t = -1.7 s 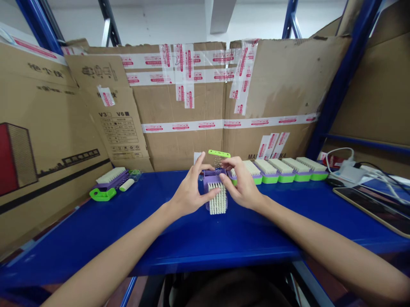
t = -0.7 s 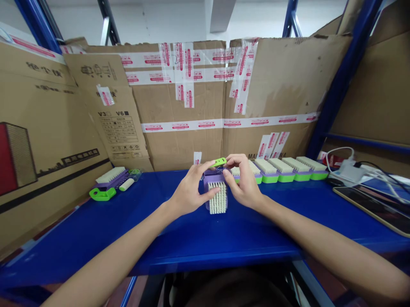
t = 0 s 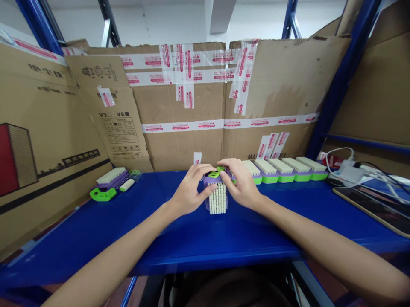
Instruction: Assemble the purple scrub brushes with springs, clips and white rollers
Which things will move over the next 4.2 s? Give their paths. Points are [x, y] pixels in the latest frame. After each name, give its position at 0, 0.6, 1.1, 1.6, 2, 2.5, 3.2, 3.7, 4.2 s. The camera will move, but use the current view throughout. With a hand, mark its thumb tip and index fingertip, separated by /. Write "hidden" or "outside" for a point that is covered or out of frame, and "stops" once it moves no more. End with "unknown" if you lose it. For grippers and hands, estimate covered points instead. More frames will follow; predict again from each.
left hand: [216, 186]/[217, 171] [212, 176]/[211, 174] [210, 175]/[210, 172] [210, 174]/[211, 172] [209, 175]/[210, 168] [209, 175]/[210, 167] [207, 175]/[210, 168] [206, 174]/[209, 169] [207, 174]/[210, 171]

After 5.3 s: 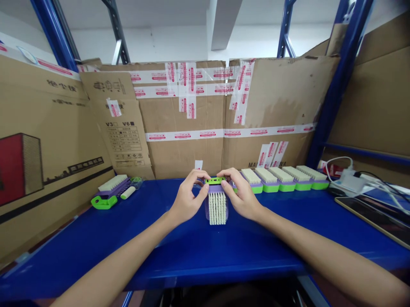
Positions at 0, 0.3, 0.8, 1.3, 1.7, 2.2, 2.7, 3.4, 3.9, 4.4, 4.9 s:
left hand: [209, 184]/[211, 180] [207, 184]/[210, 178] [209, 183]/[212, 182] [211, 185]/[213, 184] [210, 186]/[213, 181] [211, 187]/[212, 185] [212, 187]/[213, 187] [212, 187]/[212, 191] [211, 188]/[212, 179] [217, 198]/[211, 182] [217, 196]/[210, 176]
right hand: [223, 181]/[218, 178] [224, 181]/[219, 176] [223, 182]/[219, 182] [221, 185]/[220, 187] [221, 185]/[219, 181] [219, 187]/[218, 187] [219, 187]/[220, 190] [220, 186]/[213, 181] [221, 188]/[210, 177] [220, 188]/[209, 179] [218, 189]/[215, 174]

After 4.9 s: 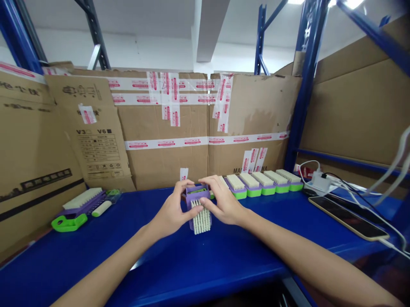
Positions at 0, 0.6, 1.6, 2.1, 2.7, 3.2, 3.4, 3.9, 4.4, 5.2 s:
left hand: [201, 206]/[194, 186] [203, 218]/[200, 191] [183, 184]/[185, 185] [184, 194]/[184, 193] [183, 194]/[183, 196] [189, 199]/[191, 195] [190, 199]/[191, 194] [189, 200]/[192, 194] [190, 200]/[195, 195] [186, 187]/[192, 186]
right hand: [201, 198]/[199, 183] [196, 209]/[198, 180] [214, 179]/[210, 175] [210, 202]/[207, 191] [208, 202]/[207, 198] [206, 205]/[206, 195] [207, 203]/[206, 196] [208, 200]/[207, 196] [208, 202]/[206, 205] [209, 202]/[206, 198]

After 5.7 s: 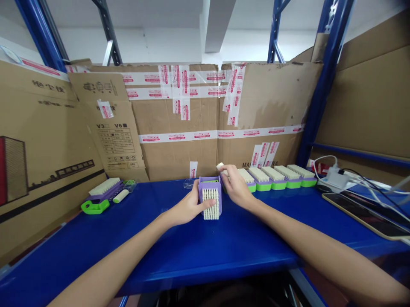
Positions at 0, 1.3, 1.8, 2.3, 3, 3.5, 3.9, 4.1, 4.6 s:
purple scrub brush with white bristles: [210, 200] [212, 201] [212, 202] [214, 203] [215, 204] [217, 206] stops
white roller with green end: [222, 169] [222, 172] [218, 173] [215, 179] stops
left hand: [214, 199]/[210, 180] [214, 197]/[208, 177] [205, 190]/[208, 175] [208, 187]/[209, 181] [209, 189]/[209, 185] [212, 192]/[206, 190] [212, 192]/[205, 191] [212, 191]/[206, 190] [208, 187]/[207, 181]
right hand: [224, 174]/[219, 171] [221, 179]/[223, 161] [221, 179]/[217, 166] [216, 184]/[215, 171] [216, 182]/[214, 173] [215, 178]/[215, 173] [215, 178]/[215, 174] [215, 179]/[214, 174] [213, 181]/[212, 174]

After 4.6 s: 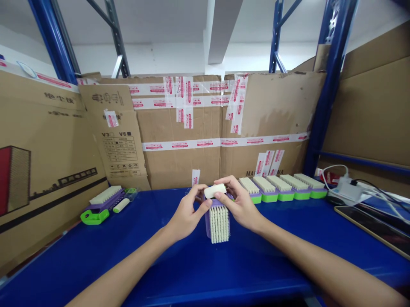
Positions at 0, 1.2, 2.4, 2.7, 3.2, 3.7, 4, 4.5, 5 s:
purple scrub brush with white bristles: [218, 222] [211, 219] stops
white roller with green end: [215, 191] [206, 190] stops
left hand: [211, 198]/[210, 191] [206, 195]/[213, 183] [207, 195]/[210, 185] [207, 195]/[210, 186] [206, 195]/[207, 188] stops
right hand: [216, 193]/[215, 185] [217, 196]/[213, 183] [216, 196]/[211, 190] [216, 195]/[211, 190] [213, 201]/[213, 191] [213, 199]/[211, 192] [215, 197]/[211, 193] [214, 197]/[210, 190] [214, 198]/[211, 189]

